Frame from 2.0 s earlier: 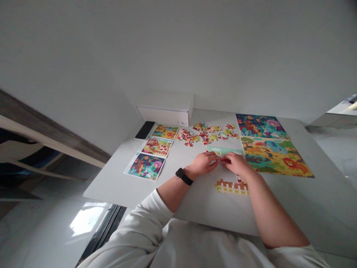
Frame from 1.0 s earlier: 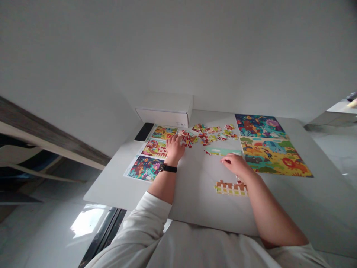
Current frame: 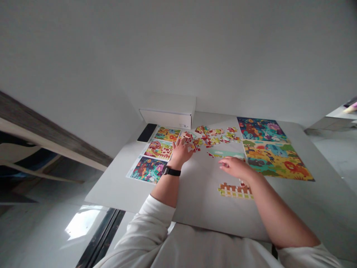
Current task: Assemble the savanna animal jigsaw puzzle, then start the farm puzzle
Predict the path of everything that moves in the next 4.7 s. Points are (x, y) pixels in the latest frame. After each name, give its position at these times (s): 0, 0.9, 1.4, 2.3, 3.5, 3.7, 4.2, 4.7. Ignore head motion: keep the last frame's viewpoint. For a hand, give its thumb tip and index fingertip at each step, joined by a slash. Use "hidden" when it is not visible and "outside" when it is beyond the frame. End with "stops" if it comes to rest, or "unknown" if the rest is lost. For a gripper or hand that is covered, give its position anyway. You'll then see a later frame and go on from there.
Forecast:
left hand: (192, 150)/(192, 144) (180, 147)/(183, 135) (178, 145)/(183, 136) (190, 147)/(193, 138) (212, 150)/(207, 145) (209, 149)/(204, 144) (205, 149)/(201, 144) (202, 151)/(201, 146)
right hand: (221, 167)/(218, 164) (199, 149)/(197, 145) (200, 155)/(197, 153) (195, 137)/(193, 130) (216, 153)/(213, 144) (216, 153)/(215, 144) (217, 153)/(215, 146) (218, 154)/(215, 151)

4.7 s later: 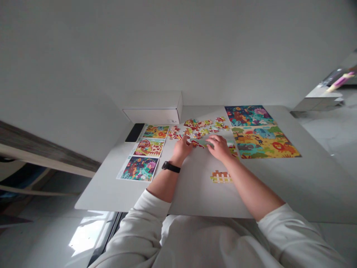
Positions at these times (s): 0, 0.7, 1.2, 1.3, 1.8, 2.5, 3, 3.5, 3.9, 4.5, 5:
left hand: (192, 144)/(190, 139) (195, 147)/(200, 146) (196, 148)/(199, 147) (196, 147)/(199, 146) (205, 168)/(205, 147) (207, 164)/(206, 146) (181, 138)/(182, 131) (183, 138)/(183, 131) (185, 139)/(186, 132) (191, 139)/(189, 135) (183, 143)/(183, 140)
right hand: (208, 145)/(205, 142) (208, 146)/(204, 145) (207, 146)/(204, 144) (211, 139)/(209, 135) (233, 161)/(227, 150) (233, 166)/(228, 153) (221, 134)/(220, 132) (215, 132)/(215, 128) (213, 132)/(212, 127) (196, 144)/(192, 136) (198, 142)/(194, 140)

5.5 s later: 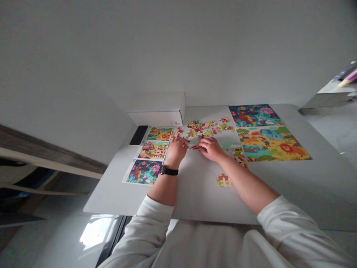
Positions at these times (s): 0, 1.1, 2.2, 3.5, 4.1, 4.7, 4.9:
sky and red roof slope puzzle piece: (185, 144) (192, 145) stops
left hand: (185, 144)/(187, 142) (192, 149)/(195, 148) (191, 144)/(193, 139) (191, 146)/(192, 144) (187, 144)/(188, 141) (184, 142)/(178, 135) (185, 143)/(180, 135)
right hand: (200, 148)/(196, 147) (202, 147)/(200, 146) (209, 136)/(206, 134) (220, 136)/(218, 133) (214, 129)/(213, 129) (194, 130)/(189, 127) (194, 130)/(192, 126)

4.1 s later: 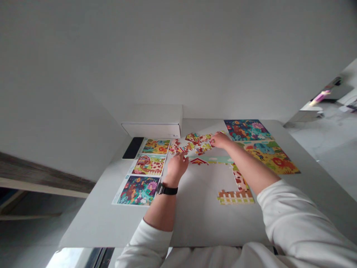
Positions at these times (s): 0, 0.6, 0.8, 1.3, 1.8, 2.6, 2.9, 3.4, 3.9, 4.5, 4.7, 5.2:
left hand: (186, 158)/(187, 154) (183, 156)/(176, 148) (183, 156)/(178, 148) (184, 157)/(180, 150) (186, 159)/(184, 151) (188, 159)/(188, 155) (188, 159)/(188, 152) (186, 158)/(183, 151) (189, 157)/(190, 150) stops
right hand: (212, 143)/(210, 142) (192, 143)/(187, 140) (192, 143)/(190, 138) (191, 145)/(188, 142) (197, 147)/(191, 145) (211, 149)/(209, 145) (205, 152)/(201, 150) (209, 152)/(206, 148) (226, 145)/(224, 142) (226, 145)/(224, 139) (227, 146)/(224, 142) (228, 147)/(225, 144)

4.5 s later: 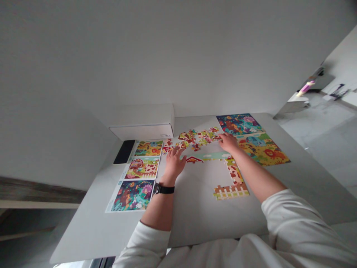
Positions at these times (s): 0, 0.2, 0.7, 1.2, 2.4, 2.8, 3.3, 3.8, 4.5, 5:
brown and pink corner puzzle piece: hidden hidden hidden hidden (183, 137) (182, 137) (182, 138) (193, 144) (194, 192) (190, 194)
left hand: (184, 156)/(185, 149) (184, 156)/(185, 149) (184, 156)/(185, 149) (182, 155)/(183, 149) (178, 155)/(175, 143) (175, 153)/(171, 141) (168, 151)/(158, 139) (178, 149)/(176, 142) (197, 192)/(192, 191) (190, 199)/(193, 194)
right hand: (220, 141)/(217, 135) (221, 142)/(218, 138) (222, 143)/(219, 140) (211, 137)/(210, 134) (188, 140)/(190, 135) (183, 138)/(185, 137) (182, 139)/(183, 135) (193, 145)/(192, 138) (229, 168)/(227, 160) (231, 168)/(229, 160)

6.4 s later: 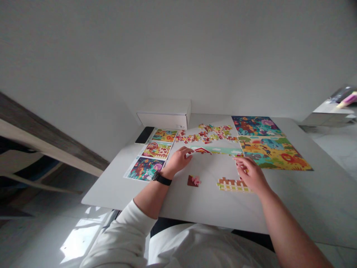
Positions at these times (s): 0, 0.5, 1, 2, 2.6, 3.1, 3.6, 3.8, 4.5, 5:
pink pig edge puzzle piece: hidden hidden hidden (223, 137) (228, 134) (220, 163) (205, 181) stops
left hand: (191, 156)/(194, 153) (184, 151)/(184, 144) (186, 151)/(185, 143) (185, 150)/(185, 142) (185, 149)/(187, 140) (192, 154)/(194, 148) (196, 190)/(199, 181) (196, 191)/(200, 182) (196, 190)/(202, 183) (199, 193)/(203, 184)
right hand: (239, 166)/(234, 160) (237, 167)/(232, 165) (240, 157)/(235, 154) (220, 138)/(224, 134) (225, 136)/(225, 135) (220, 163)/(217, 155) (206, 180)/(203, 179) (205, 183)/(201, 181) (206, 184)/(204, 181) (207, 185)/(205, 181)

